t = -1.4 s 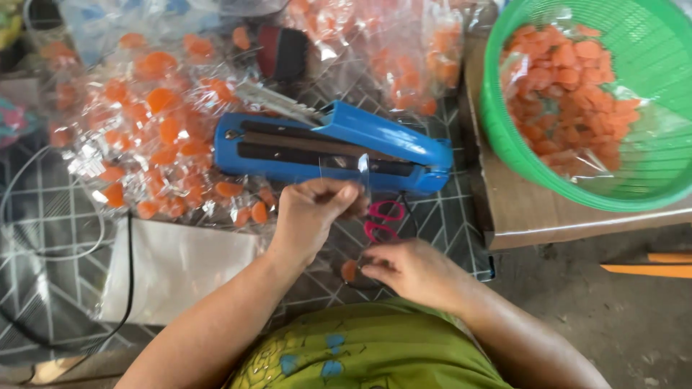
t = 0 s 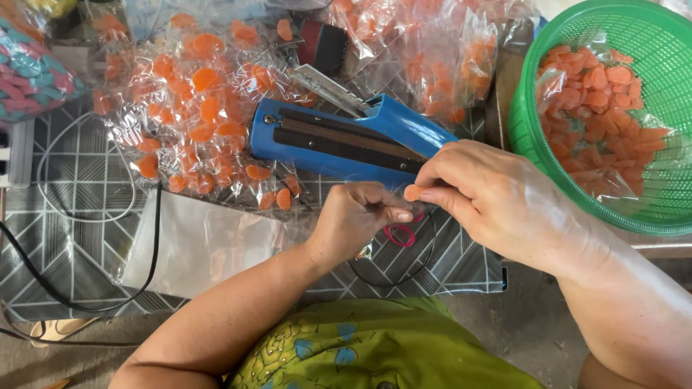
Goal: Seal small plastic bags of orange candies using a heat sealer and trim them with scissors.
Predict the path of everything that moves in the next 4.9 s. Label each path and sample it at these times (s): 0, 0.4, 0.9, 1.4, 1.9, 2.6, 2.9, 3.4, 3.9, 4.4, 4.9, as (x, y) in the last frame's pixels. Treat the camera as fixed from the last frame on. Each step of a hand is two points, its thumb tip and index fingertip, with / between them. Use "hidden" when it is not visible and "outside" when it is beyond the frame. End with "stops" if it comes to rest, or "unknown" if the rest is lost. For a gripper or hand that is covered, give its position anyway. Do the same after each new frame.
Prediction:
clear plastic bag strip with candy: (381, 216) (379, 218) (378, 214) (365, 217) (363, 180) (378, 182) stops
orange candy slice: (412, 193) (403, 199) (384, 211) hidden hidden (384, 164) stops
left hand: (412, 215)/(409, 210) (411, 218)/(407, 208) (398, 238)/(406, 189) (370, 238)/(378, 228) (377, 180)/(375, 179) (387, 176)/(387, 174) (386, 177)/(384, 178) (393, 193)/(389, 183) (392, 192)/(390, 181) (391, 189)/(389, 180) (384, 174)/(387, 182)
right hand: (416, 195)/(424, 192) (405, 202)/(403, 197) (408, 203)/(403, 201) (390, 180)/(380, 169) (368, 215)/(369, 165) (374, 82)/(382, 34) (359, 92)/(373, 44) (357, 93)/(374, 58) (357, 95)/(376, 61) (356, 95)/(376, 63) (355, 95)/(378, 66)

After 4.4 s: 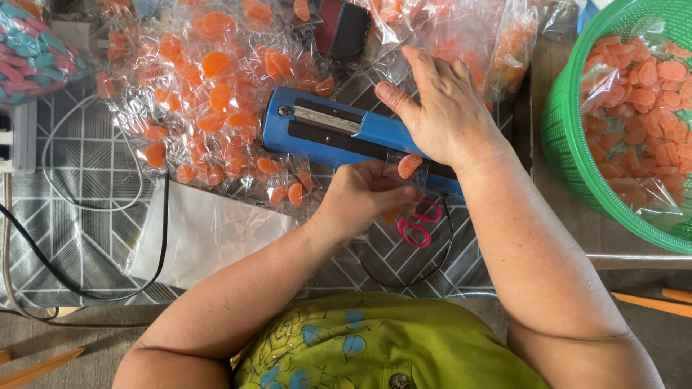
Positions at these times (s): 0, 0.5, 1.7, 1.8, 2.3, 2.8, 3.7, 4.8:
orange candy slice: (409, 166) (409, 165) (403, 171) (404, 170) (408, 171) (399, 173) stops
left hand: (415, 192)/(412, 180) (408, 175)/(409, 183) (414, 177)/(408, 197) (412, 175)/(404, 196) (403, 178)/(403, 189) (396, 184)/(398, 185) (403, 195)/(404, 197) (404, 189)/(404, 196)
right hand: (383, 88)/(406, 50) (381, 88)/(407, 54) (419, 176)/(387, 140) (435, 189)/(402, 144) (478, 169)/(489, 169) (417, 82)/(430, 32) (393, 86)/(409, 51) (393, 88)/(412, 49)

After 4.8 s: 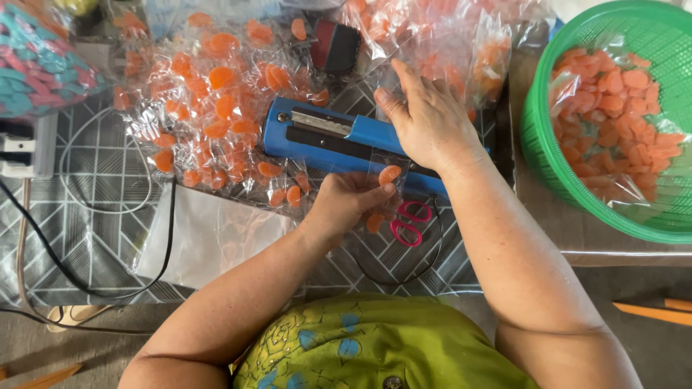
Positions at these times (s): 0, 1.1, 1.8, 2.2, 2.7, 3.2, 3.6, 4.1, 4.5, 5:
clear plastic bag strip with candy: (384, 192) (384, 189) (401, 197) (387, 219) (392, 208) (386, 208) (383, 210) (392, 213) (387, 210) (387, 210)
orange candy slice: (389, 174) (388, 176) (397, 206) (383, 232) (390, 212) (380, 212) hidden hidden hidden hidden
orange candy slice: hidden hidden hidden hidden hidden hidden (608, 131) (423, 196) (404, 189) (399, 203)
left hand: (394, 186)/(395, 193) (391, 185)/(384, 197) (401, 210)/(392, 195) (408, 167)/(411, 162) (405, 196)/(409, 190) (403, 192)/(399, 180) (404, 203)/(399, 186) (415, 208)/(414, 189) (401, 201)/(402, 184) (396, 219)/(400, 183)
right hand: (380, 92)/(397, 60) (411, 183)/(388, 140) (380, 231)/(381, 217) (375, 256)/(376, 245) (610, 143)/(607, 133) (623, 154)/(589, 121) (604, 140)/(601, 122) (433, 202)/(414, 190) (415, 204)/(399, 184) (403, 197)/(400, 199)

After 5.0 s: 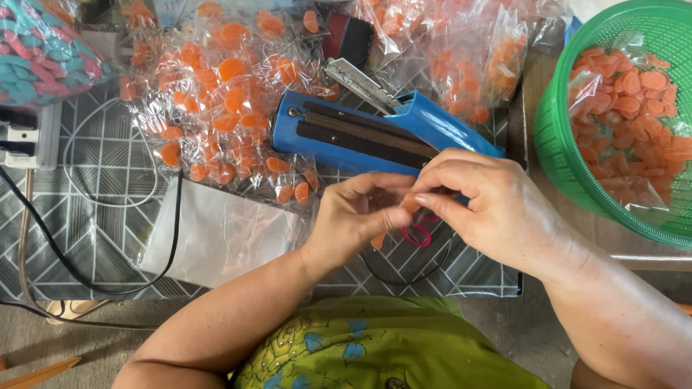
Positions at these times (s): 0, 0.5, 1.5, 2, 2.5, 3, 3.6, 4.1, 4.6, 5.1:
clear plastic bag strip with candy: (398, 210) (388, 192) (389, 196) (387, 199) (389, 199) (389, 198) (389, 199) (385, 197) (401, 198) (401, 202)
orange candy slice: hidden (381, 215) (385, 215) hidden hidden hidden hidden (379, 216) (396, 217) (397, 219)
orange candy slice: (411, 203) (393, 168) (399, 166) (398, 168) (397, 168) (398, 169) (398, 168) (394, 169) (411, 171) (411, 172)
left hand: (407, 219)/(411, 182) (398, 178)/(399, 179) (398, 181)/(400, 184) (405, 205)/(401, 201) (403, 205)/(401, 200) (402, 204)/(402, 196) (400, 203)/(401, 195) (402, 188)/(403, 188) (413, 188)/(416, 195) (414, 191)/(414, 194)
right hand: (416, 197)/(412, 199) (413, 197)/(403, 183) (405, 85)/(402, 48) (384, 91)/(389, 70) (387, 93)/(386, 81) (387, 93)/(383, 92) (387, 92)/(387, 97) (453, 142)/(457, 134) (418, 66)/(389, 33) (363, 80)/(380, 58)

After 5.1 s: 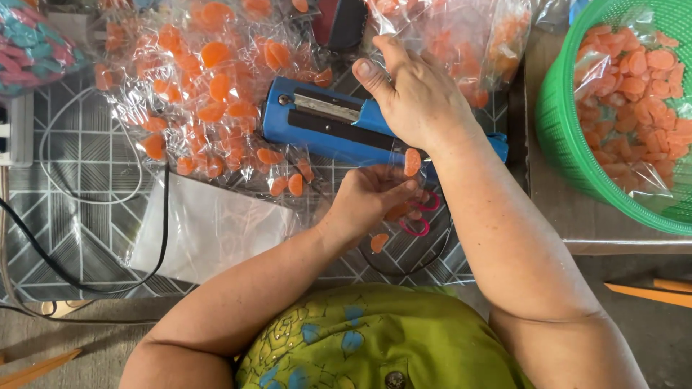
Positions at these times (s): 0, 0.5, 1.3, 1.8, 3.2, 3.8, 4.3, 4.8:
left hand: (415, 182)/(415, 185) (417, 192)/(417, 188) (414, 190)/(416, 188) (413, 178)/(417, 190) (410, 172)/(406, 177) (422, 172)/(416, 169) (428, 179)/(420, 179) (431, 186)/(428, 185)
right hand: (362, 66)/(378, 40) (358, 67)/(374, 53) (356, 68)/(370, 69) (361, 72)/(367, 71) (444, 191)/(435, 153) (471, 174)/(509, 115) (464, 177)/(504, 126) (421, 194)/(410, 136)

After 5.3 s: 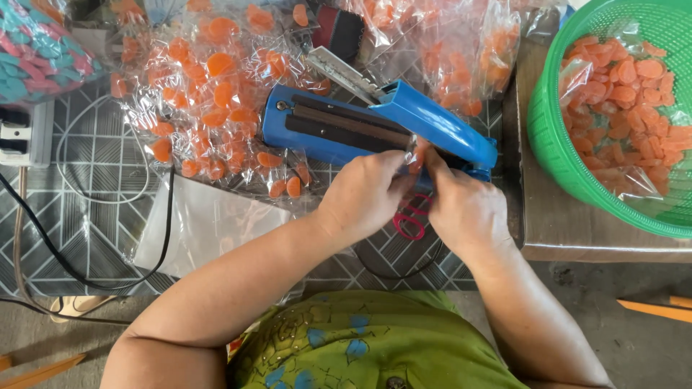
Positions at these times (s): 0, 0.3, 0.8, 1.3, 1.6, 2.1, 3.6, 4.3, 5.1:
pink-handled scissors: (411, 216) (408, 214) (422, 239) (441, 266) (442, 266) (440, 260) (432, 210) (441, 267) (431, 269)
clear plastic bag strip with candy: (409, 178) (371, 207) (370, 212) (390, 225) (393, 228) (404, 234) (386, 236) (388, 236) (394, 250)
orange candy slice: (372, 224) (359, 229) hidden hidden hidden hidden (401, 211) (401, 213) (409, 227)
orange candy slice: (417, 157) (381, 181) (371, 191) (397, 205) (402, 210) (419, 213) hidden (412, 200) (412, 200)
left hand: (412, 179)/(401, 177) (377, 209)/(368, 138) (365, 223)/(389, 183) (384, 251)/(419, 194) (391, 257)/(429, 201) (399, 259)/(441, 207) (386, 237)/(406, 218) (385, 249)/(418, 210) (391, 265)/(428, 221)
right hand: (441, 188)/(423, 153) (415, 230)/(413, 213) (425, 260)/(416, 225) (434, 295)/(427, 259) (439, 296)/(439, 266) (431, 287)/(428, 252) (414, 229)/(441, 190) (433, 299)/(431, 266) (421, 297)/(421, 266)

